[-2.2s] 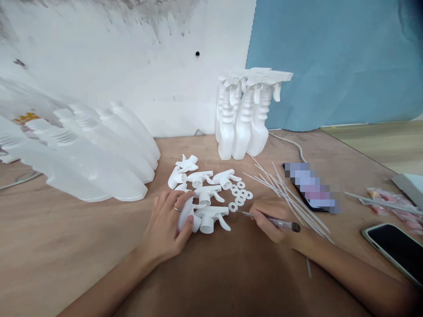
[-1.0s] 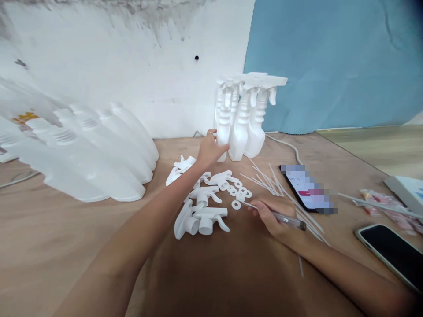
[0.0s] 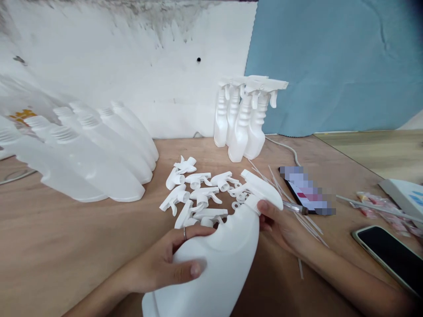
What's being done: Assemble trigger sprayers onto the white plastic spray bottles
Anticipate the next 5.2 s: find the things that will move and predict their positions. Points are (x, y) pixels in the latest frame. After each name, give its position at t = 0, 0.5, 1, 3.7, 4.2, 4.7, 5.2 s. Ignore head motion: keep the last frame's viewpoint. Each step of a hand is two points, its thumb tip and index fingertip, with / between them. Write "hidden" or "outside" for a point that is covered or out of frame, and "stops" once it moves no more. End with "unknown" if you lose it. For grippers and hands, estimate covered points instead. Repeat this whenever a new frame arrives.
clear-handled screwdriver: (291, 206) (288, 210) (290, 209) (293, 177) (290, 183) (282, 208) (269, 254)
white plastic spray bottle: (211, 267) (206, 267) (196, 275) hidden hidden (59, 183) (59, 183)
white trigger sprayer head: (260, 191) (260, 185) (266, 191) (275, 162) (271, 165) (253, 186) (230, 235)
left hand: (201, 265)/(212, 231) (190, 257)/(212, 235) (198, 248)/(216, 234) unknown
right hand: (258, 201)/(258, 208) (262, 208)/(247, 195) (262, 212)/(245, 197) (276, 170)/(274, 161) (273, 174)/(268, 164) (252, 200)/(253, 185) (245, 257)/(229, 227)

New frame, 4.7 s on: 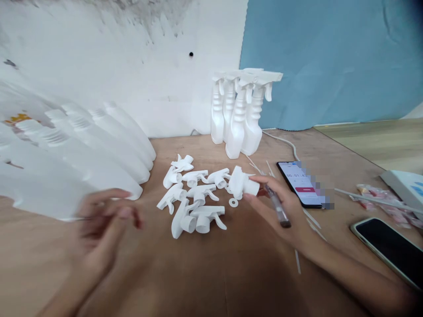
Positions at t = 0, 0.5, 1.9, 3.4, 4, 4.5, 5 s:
clear-handled screwdriver: (276, 204) (261, 251) (261, 222) (282, 207) (282, 185) (292, 181) (230, 156)
white trigger sprayer head: (242, 183) (211, 235) (197, 232) (165, 211) (171, 201) (171, 206) (171, 206)
white trigger sprayer head: (182, 164) (182, 164) (182, 164) (182, 164) (182, 164) (184, 164) (207, 164)
white trigger sprayer head: (171, 178) (171, 178) (171, 178) (171, 178) (171, 178) (173, 177) (188, 174)
right hand: (247, 197)/(248, 182) (237, 254)/(221, 225) (241, 219)/(247, 229) (260, 195)/(244, 190) (264, 176)/(266, 192) (275, 168)/(268, 176) (229, 132)/(221, 128)

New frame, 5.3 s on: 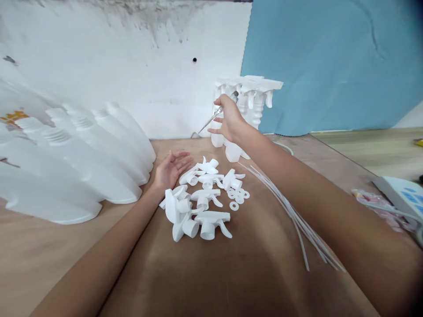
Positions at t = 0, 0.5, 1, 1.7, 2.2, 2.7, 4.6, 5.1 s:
clear-handled screwdriver: (217, 114) (221, 102) (246, 124) (240, 134) (236, 140) (235, 141) (297, 180) (300, 174)
white plastic spray bottle: (216, 130) (214, 131) (193, 171) (196, 200) (186, 216) (179, 222) hidden hidden
white trigger sprayer head: (219, 87) (215, 86) hidden (221, 113) (213, 131) (208, 123) (268, 164) (271, 162)
left hand: (173, 151)/(184, 155) (176, 151)/(183, 153) (208, 148)/(183, 122) (214, 167)/(203, 148) (219, 199)/(203, 165) (213, 197)/(202, 177) unknown
right hand: (214, 99)/(215, 100) (217, 83)/(214, 90) (228, 85)/(207, 88) (211, 129)/(221, 143) (201, 139)/(212, 151) (209, 141)/(210, 148) (279, 162)/(295, 179) (277, 166)/(290, 178)

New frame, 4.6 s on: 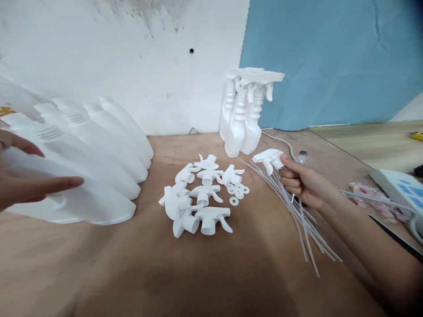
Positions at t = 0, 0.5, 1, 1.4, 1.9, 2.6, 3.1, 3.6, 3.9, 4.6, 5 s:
clear-handled screwdriver: (297, 174) (300, 168) (300, 168) (298, 167) (276, 181) (264, 180) (271, 180) (260, 228) (281, 214) (294, 250) (285, 231)
white trigger sprayer head: (269, 159) (272, 156) (272, 156) (276, 151) (250, 159) (237, 165) (242, 167) (222, 238) (212, 233) (218, 239) (215, 244)
thin translucent dip tube: (297, 225) (297, 221) (303, 234) (300, 220) hidden hidden hidden hidden hidden hidden hidden
right hand: (280, 157)/(295, 174) (277, 161)/(290, 173) (275, 162)/(285, 172) (280, 156)/(277, 155) (261, 157)/(260, 162) (249, 160)/(245, 162) (255, 163)/(247, 175) (252, 194)/(234, 228) (272, 203)/(259, 216) (254, 234)/(259, 251) (256, 223)/(263, 242)

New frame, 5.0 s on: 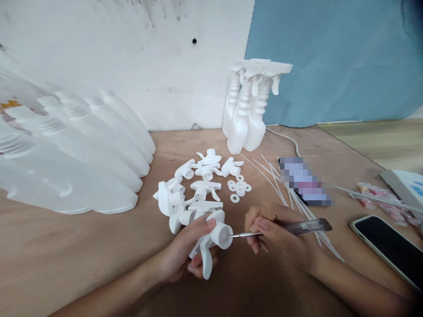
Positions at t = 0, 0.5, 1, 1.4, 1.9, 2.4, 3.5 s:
clear-handled screwdriver: (284, 230) (279, 265) (280, 203) (290, 191) (282, 106) (276, 107) (254, 129)
white plastic spray bottle: (237, 131) (237, 131) (237, 131) (237, 131) (237, 131) (216, 183) (201, 234)
white trigger sprayer head: (213, 240) (212, 231) (234, 257) (199, 184) (196, 180) hidden hidden
white trigger sprayer head: (251, 74) (251, 74) (251, 74) (251, 74) (251, 74) (184, 38) (216, 125)
small white ring gasket: hidden (223, 217) (235, 203) (235, 211) stops
left hand: (217, 220)/(216, 242) (211, 212)/(214, 247) (238, 276)/(237, 242) (205, 191)/(194, 185) (201, 182)/(198, 162) (227, 154)/(202, 119) (213, 179)/(220, 176)
right hand: (255, 221)/(261, 240) (248, 240)/(229, 215) (255, 184)/(245, 184) (268, 173)/(249, 176) (285, 84)/(262, 96) unknown

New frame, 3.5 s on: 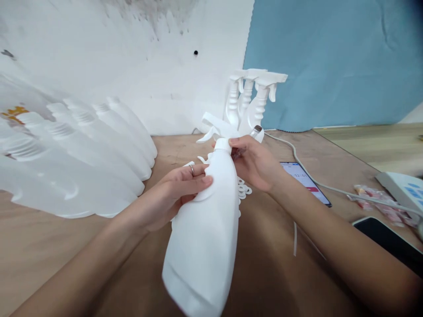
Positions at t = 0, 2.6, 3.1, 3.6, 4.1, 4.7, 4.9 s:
clear-handled screwdriver: (254, 133) hidden (258, 217) (278, 224) (273, 214) (287, 232) (289, 227)
white plastic spray bottle: (205, 233) hidden (50, 221) stops
white trigger sprayer head: (218, 129) hidden (229, 188) (217, 217) (213, 214) (220, 221) (222, 223)

